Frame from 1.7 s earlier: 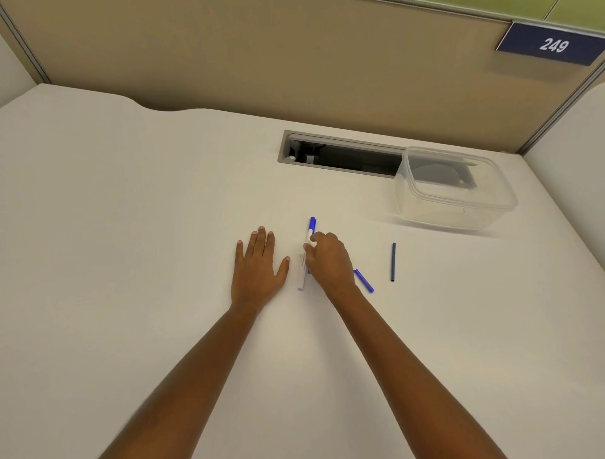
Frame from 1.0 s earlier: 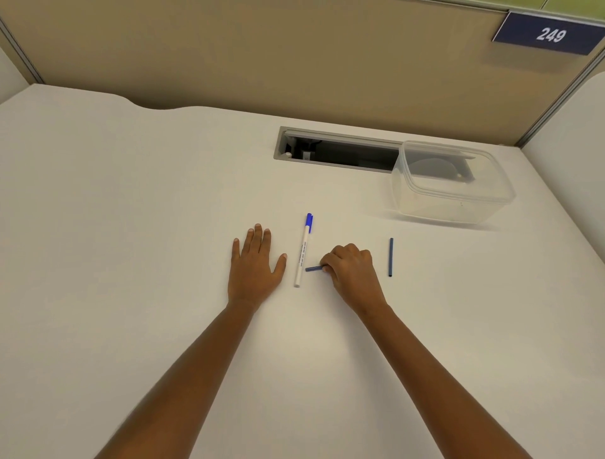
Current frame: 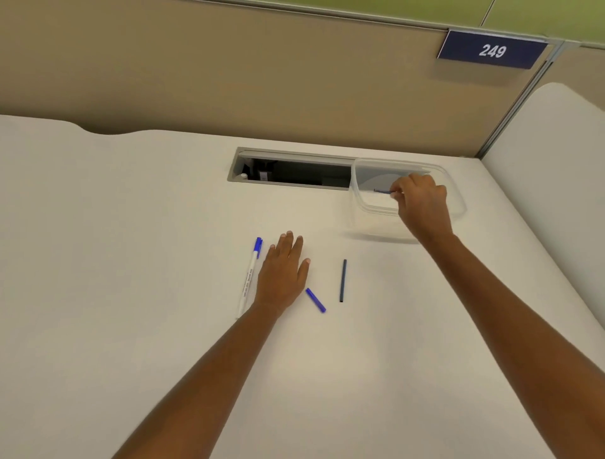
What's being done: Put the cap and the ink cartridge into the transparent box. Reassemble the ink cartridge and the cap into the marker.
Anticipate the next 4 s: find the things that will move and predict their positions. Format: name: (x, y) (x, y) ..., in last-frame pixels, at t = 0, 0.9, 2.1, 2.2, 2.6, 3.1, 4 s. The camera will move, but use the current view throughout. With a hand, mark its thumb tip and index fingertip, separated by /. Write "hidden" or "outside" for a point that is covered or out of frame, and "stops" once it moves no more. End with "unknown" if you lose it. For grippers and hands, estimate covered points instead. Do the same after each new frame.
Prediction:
white marker with blue cap: (250, 276) (250, 276) (250, 276) (250, 276) (250, 276) (242, 276) (220, 270)
dark blue ink cartridge: (389, 192) hidden (387, 222) stops
left hand: (303, 256)/(298, 231) (305, 254)/(298, 232) (282, 266)/(280, 246) (263, 265)/(262, 243) (228, 275)/(228, 254) (228, 276)/(236, 266) (241, 263)/(241, 264)
right hand: (400, 190)/(398, 190) (389, 206)/(387, 207) (328, 256)/(323, 257) (305, 268)/(299, 268) (248, 285)/(264, 275) (256, 294)/(256, 287) (338, 270)/(335, 271)

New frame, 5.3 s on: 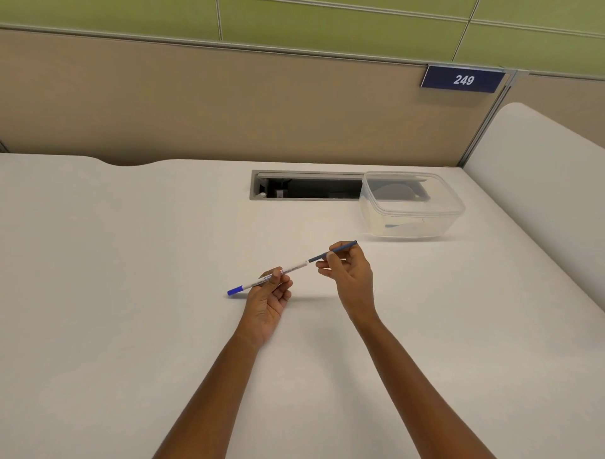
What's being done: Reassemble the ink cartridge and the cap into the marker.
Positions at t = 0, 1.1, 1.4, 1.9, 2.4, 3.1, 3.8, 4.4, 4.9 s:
short blue end cap: (352, 295) (352, 295) (351, 293) (331, 267) (325, 271) stops
right hand: (330, 252)/(330, 250) (361, 281)/(352, 278) (357, 296)/(358, 296) (338, 270)/(335, 272) (332, 273)/(327, 274) (333, 275)/(326, 267) (335, 271)/(328, 277) stops

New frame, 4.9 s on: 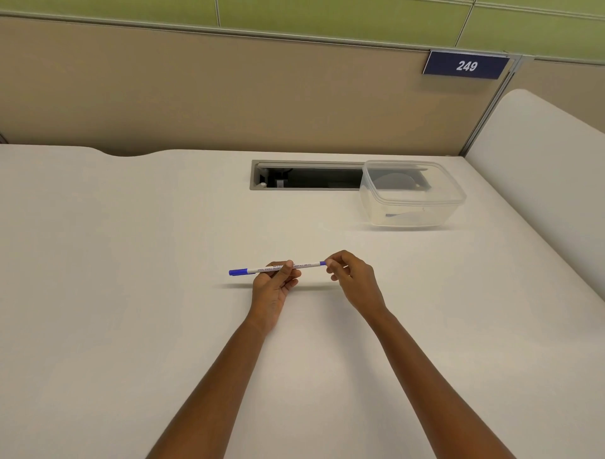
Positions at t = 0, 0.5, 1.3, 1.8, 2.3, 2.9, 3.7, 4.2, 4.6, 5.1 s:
right hand: (331, 261)/(324, 265) (330, 260)/(321, 270) (328, 267)/(322, 271) (327, 259)/(328, 283) (329, 270)/(327, 280) (327, 271)/(323, 271) (324, 266)/(330, 285) (327, 267)/(323, 275) (325, 266)/(331, 283) (327, 275)/(321, 276)

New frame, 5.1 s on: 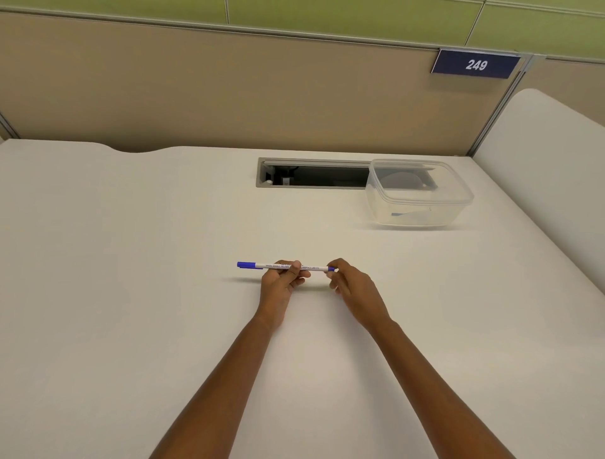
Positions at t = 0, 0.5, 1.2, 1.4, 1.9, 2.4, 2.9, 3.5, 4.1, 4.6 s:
right hand: (333, 273)/(326, 273) (332, 270)/(336, 286) (331, 272)/(326, 275) (332, 274)/(330, 288) (337, 263)/(328, 274) (331, 269)/(328, 273) (327, 268)/(322, 280) (334, 270)/(333, 275) (329, 277)/(331, 284) (335, 266)/(331, 267)

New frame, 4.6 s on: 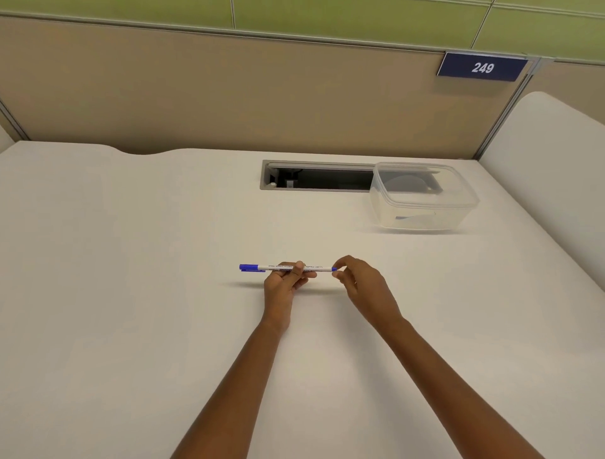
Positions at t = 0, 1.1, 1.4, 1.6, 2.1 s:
white marker with blue cap: (287, 269) (301, 262) (323, 256) (321, 259) (319, 263)
short blue end cap: (335, 269) hidden hidden hidden (323, 296)
left hand: (299, 263)/(304, 266) (317, 268)/(318, 278) (286, 274)/(278, 258) (282, 276)/(270, 255) (281, 274)/(269, 253)
right hand: (338, 270)/(334, 271) (322, 284)/(324, 287) (329, 270)/(330, 264) (327, 270)/(324, 274) (325, 271)/(325, 279)

